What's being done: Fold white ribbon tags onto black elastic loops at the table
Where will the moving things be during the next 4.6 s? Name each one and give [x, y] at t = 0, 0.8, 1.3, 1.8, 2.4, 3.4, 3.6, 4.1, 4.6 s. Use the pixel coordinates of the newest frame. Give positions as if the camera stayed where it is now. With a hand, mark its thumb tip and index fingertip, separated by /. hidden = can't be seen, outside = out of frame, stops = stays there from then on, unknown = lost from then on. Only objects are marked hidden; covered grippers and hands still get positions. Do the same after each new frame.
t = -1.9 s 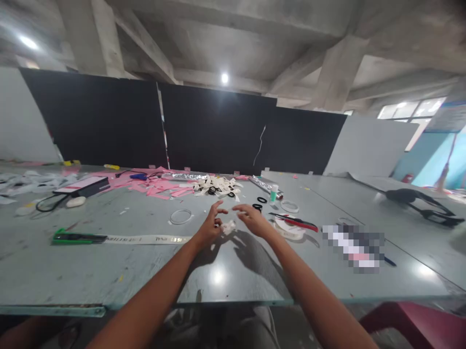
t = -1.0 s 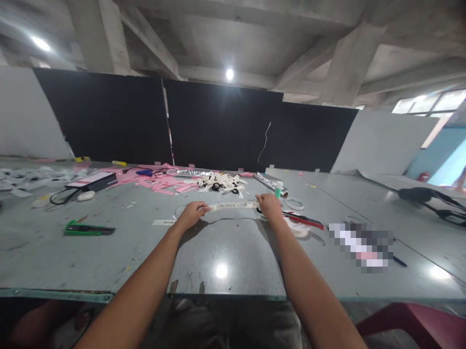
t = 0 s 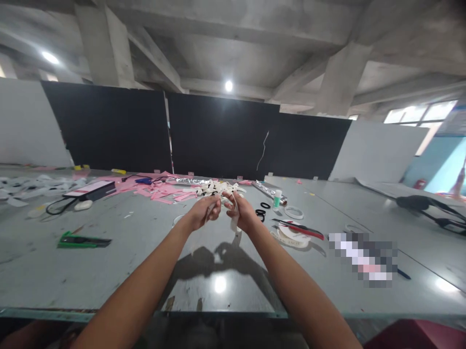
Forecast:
white printed ribbon strip: [226, 199] [220, 206] [220, 210] [217, 215] [218, 216] [217, 221] [208, 223] [211, 219] [208, 214]
left hand: [219, 194]/[218, 204] [211, 197]/[212, 199] [214, 196]/[216, 196] [214, 195]/[213, 201] [209, 198]/[212, 195] [217, 203]/[212, 211] [212, 198]/[215, 201] [204, 193]/[204, 199] [207, 193]/[209, 193]
right hand: [235, 190]/[230, 192] [230, 192]/[229, 197] [221, 199]/[223, 200] [223, 198]/[223, 196] [228, 194]/[227, 199] [236, 196]/[231, 198] [233, 198]/[229, 195] [228, 196]/[226, 198] [223, 200]/[221, 197]

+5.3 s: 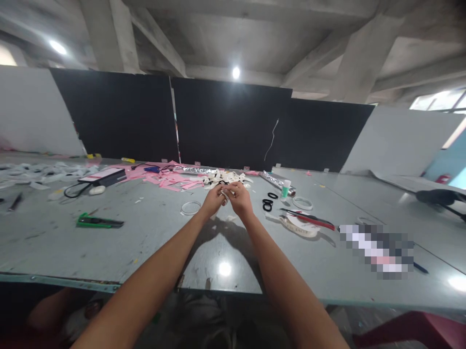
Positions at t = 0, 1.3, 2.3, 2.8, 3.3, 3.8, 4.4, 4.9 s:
left hand: [229, 195]/[227, 191] [221, 192]/[222, 190] [224, 189]/[225, 190] [224, 189]/[223, 190] [225, 190]/[223, 193] [225, 189]/[225, 191] [215, 185]/[215, 188] [222, 190]/[220, 185]
right hand: [225, 189]/[222, 190] [223, 193]/[224, 196] [230, 187]/[229, 188] [232, 186]/[231, 190] [231, 189]/[228, 190] [232, 187]/[233, 189] [231, 190]/[232, 189] [227, 193]/[227, 189]

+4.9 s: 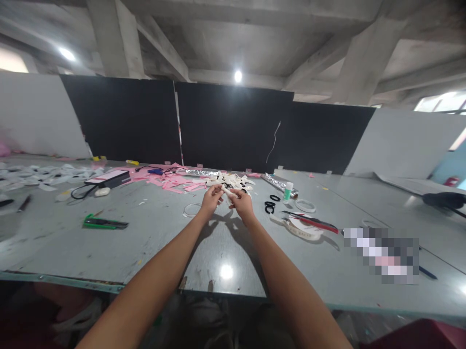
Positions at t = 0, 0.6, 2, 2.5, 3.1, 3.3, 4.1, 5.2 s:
left hand: [224, 192]/[222, 187] [219, 189]/[217, 191] [226, 193]/[228, 195] [221, 188]/[221, 194] [221, 188]/[220, 194] [220, 186]/[218, 194] [224, 198]/[225, 195] [228, 191]/[225, 195]

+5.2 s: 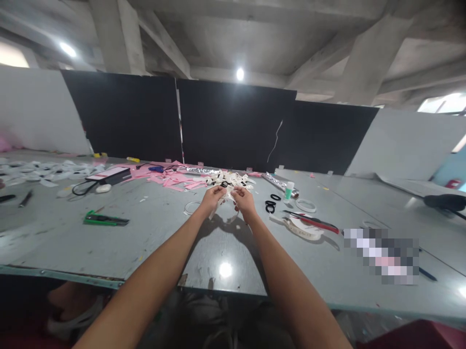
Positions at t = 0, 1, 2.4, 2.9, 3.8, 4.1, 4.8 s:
white printed ribbon strip: [229, 197] [228, 196] [220, 203] [221, 201] [222, 198] [225, 201] [228, 194]
right hand: [231, 190]/[232, 189] [230, 191]/[230, 195] [223, 196]/[221, 189] [224, 197]/[224, 191] [223, 196]/[221, 195] [228, 190]/[225, 200] [231, 190]/[231, 186]

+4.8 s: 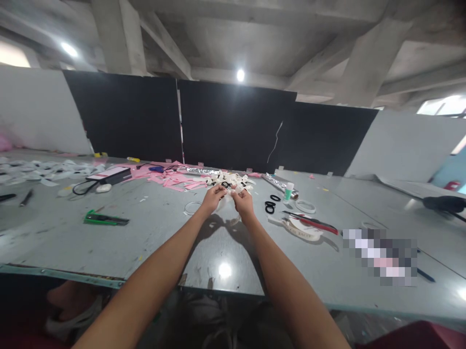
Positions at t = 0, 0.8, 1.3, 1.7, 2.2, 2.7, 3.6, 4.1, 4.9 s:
right hand: [231, 191]/[231, 187] [228, 193]/[229, 194] [231, 192]/[228, 193] [233, 191]/[230, 196] [228, 194]/[226, 194] [228, 195]/[227, 194] stops

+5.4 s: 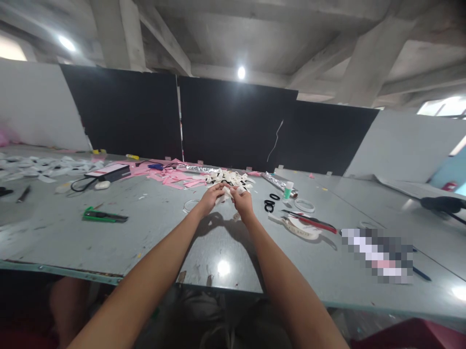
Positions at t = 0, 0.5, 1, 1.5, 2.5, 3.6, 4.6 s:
left hand: [226, 192]/[229, 186] [226, 188]/[226, 192] [227, 187]/[227, 195] [229, 190]/[227, 197] [229, 194]/[228, 202] [229, 194]/[229, 201] [222, 181]/[228, 188]

